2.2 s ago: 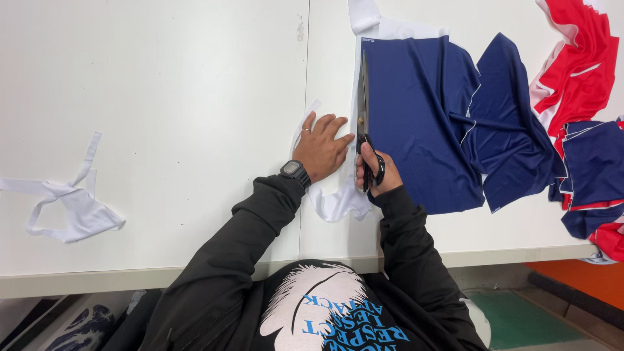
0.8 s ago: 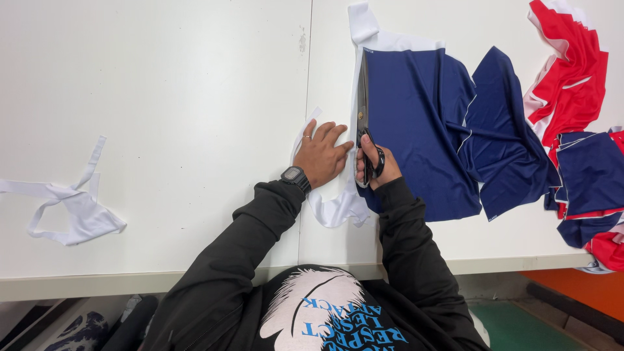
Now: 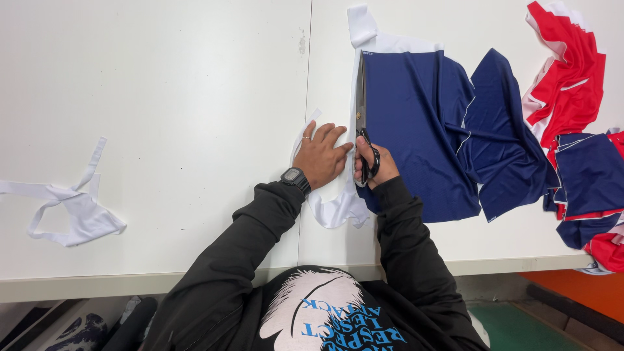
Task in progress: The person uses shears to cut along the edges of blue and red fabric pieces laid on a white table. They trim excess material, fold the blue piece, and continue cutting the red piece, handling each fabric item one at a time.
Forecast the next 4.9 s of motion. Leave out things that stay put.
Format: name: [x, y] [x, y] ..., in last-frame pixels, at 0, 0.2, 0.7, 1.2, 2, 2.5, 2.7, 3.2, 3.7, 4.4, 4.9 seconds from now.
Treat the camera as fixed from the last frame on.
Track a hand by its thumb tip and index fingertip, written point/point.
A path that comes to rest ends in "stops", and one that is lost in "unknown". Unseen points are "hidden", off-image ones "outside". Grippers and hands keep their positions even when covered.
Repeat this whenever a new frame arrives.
black-handled shears: [362, 121] [364, 142] [392, 224] [467, 248] [421, 187] [498, 59] [431, 136] [431, 174] [407, 261] [388, 272] [389, 269]
navy blue fabric piece: [436, 136] [436, 136] [436, 136] [433, 183] [405, 201] [465, 99] [473, 108] [458, 151] [455, 161] stops
long white fabric strip: [344, 200] [342, 201] [330, 208] [339, 256] [339, 256] [358, 181] [353, 183] [386, 236] [383, 234] [386, 251] [379, 240]
left hand: [342, 158]/[348, 145] [343, 157]/[349, 145] [325, 166]/[324, 162] [299, 177]/[300, 167] [338, 194]/[332, 168] [336, 160]/[336, 135] [338, 194]/[338, 174] [362, 247]/[363, 228] [382, 236]/[367, 224] [373, 226]/[378, 206] [369, 230]/[370, 212]
right hand: [362, 136]/[358, 156] [370, 162]/[361, 178] [389, 254]/[408, 244] [449, 278]/[471, 276] [428, 217]/[448, 203] [483, 100]/[511, 92] [437, 167]/[457, 150] [433, 204]/[453, 190] [415, 298]/[412, 296] [392, 307]/[388, 310] [392, 305]/[389, 305]

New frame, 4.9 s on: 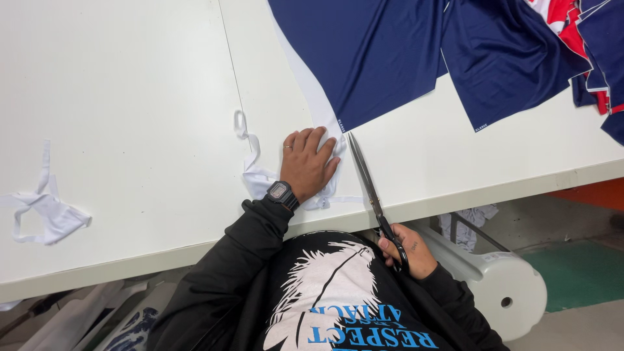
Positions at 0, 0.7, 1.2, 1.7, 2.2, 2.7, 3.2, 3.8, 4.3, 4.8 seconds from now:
black-handled shears: [374, 203] [374, 197] [373, 196] [374, 198] [371, 191] [371, 190] [369, 183] [371, 184] [368, 175] [366, 175]
right hand: [379, 238]/[382, 242] [378, 233]/[381, 237] [376, 232]/[381, 239] [381, 232]/[383, 241] [376, 226]/[380, 236] [379, 225]/[383, 236] [376, 216]/[383, 227] [379, 216]/[383, 228] [373, 206]/[381, 220] [372, 205]/[378, 218]

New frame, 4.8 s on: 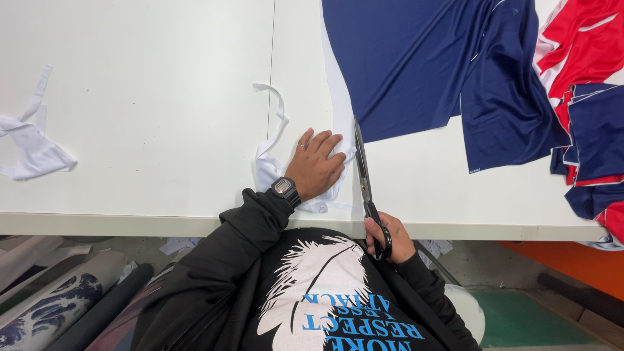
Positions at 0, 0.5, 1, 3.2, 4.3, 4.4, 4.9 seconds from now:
black-handled shears: [366, 187] [364, 179] [367, 180] [366, 159] [368, 142] [368, 141] [366, 168]
long white fabric strip: [343, 164] [343, 162] [345, 163] [339, 167] [347, 166] [349, 169] [330, 172]
left hand: [340, 169]/[341, 158] [340, 170]/[340, 159] [340, 170]/[340, 160] [336, 136]/[337, 115] [340, 142]/[338, 120] [342, 144]/[339, 121] [327, 139]/[326, 115]
right hand: [366, 217]/[368, 231] [366, 209]/[368, 224] [370, 207]/[371, 223] [373, 187]/[377, 204] unknown

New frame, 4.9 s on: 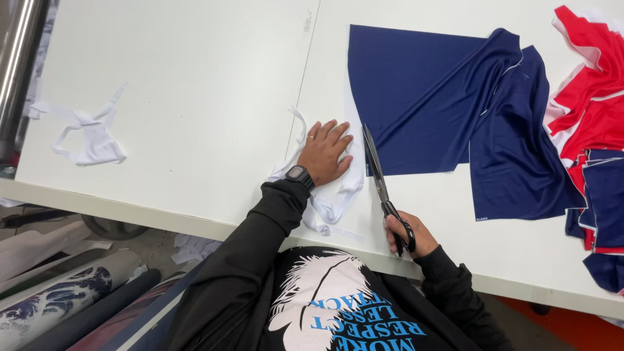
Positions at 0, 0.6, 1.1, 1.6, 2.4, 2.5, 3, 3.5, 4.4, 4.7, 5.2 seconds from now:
black-handled shears: [381, 188] [382, 180] [382, 176] [381, 173] [378, 169] [378, 167] [376, 160] [371, 157] [367, 154] [367, 150] [365, 146]
left hand: [348, 156]/[349, 134] [351, 162]/[353, 141] [352, 160]/[354, 139] [352, 163]/[353, 142] [352, 163]/[353, 142] [352, 163]/[353, 142] [351, 163]/[352, 142] [351, 162]/[352, 141] [344, 123]/[345, 100] stops
right hand: [389, 210]/[387, 226] [388, 204]/[391, 221] [385, 201]/[390, 217] [386, 198]/[389, 215] [383, 193]/[386, 209] [384, 191]/[387, 207] [380, 184]/[384, 200] [375, 180]/[377, 198] [370, 175]/[373, 193] [369, 172]/[372, 191] [367, 168]/[369, 187]

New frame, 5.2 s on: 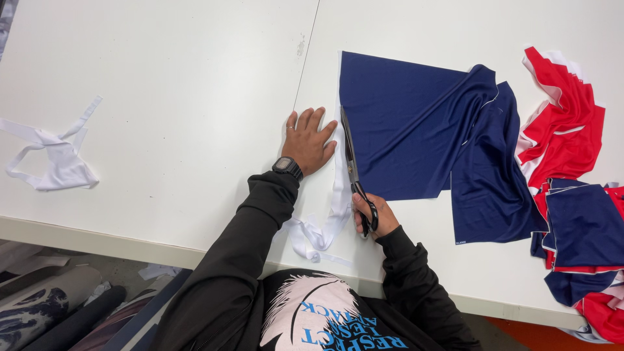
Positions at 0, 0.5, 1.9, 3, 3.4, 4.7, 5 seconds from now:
black-handled shears: [352, 171] [351, 167] [349, 159] [343, 152] [342, 152] [341, 140] [341, 137]
long white fabric strip: [338, 207] [335, 206] [334, 207] [329, 202] [327, 200] [324, 197] [323, 198]
left hand: [332, 144]/[333, 123] [334, 143]/[334, 122] [335, 144]/[336, 123] [332, 119]/[335, 102] stops
right hand: [355, 193]/[357, 211] [349, 190]/[353, 207] [348, 180]/[350, 197] [340, 173]/[342, 192] [338, 173]/[340, 191] [337, 159]/[339, 177] [340, 154]/[338, 174]

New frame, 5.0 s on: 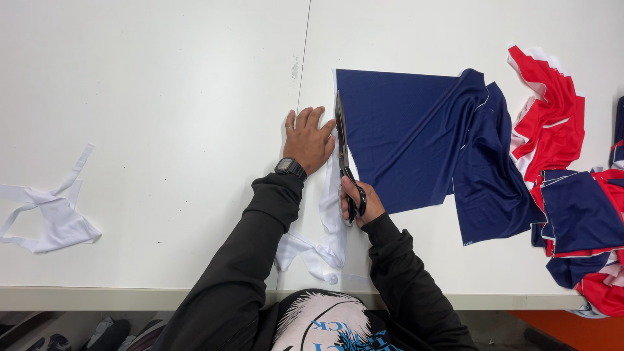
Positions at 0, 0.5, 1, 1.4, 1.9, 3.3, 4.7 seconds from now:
black-handled shears: [344, 158] [343, 156] [343, 149] [343, 147] [341, 145] [341, 141] [398, 273]
long white fabric strip: [331, 219] [330, 220] [330, 220] [329, 220] [329, 221] [329, 222] [348, 217]
left hand: [331, 138]/[332, 122] [330, 139]/[332, 123] [331, 140]/[333, 123] [330, 139]/[332, 123] [330, 140]/[331, 123] [331, 140]/[332, 124] [350, 136]/[350, 110]
right hand: [345, 177]/[344, 195] [343, 174]/[342, 193] [344, 166]/[343, 185] [345, 162]/[342, 182] [341, 160]/[342, 178] [346, 153]/[343, 174] [378, 306]/[385, 305]

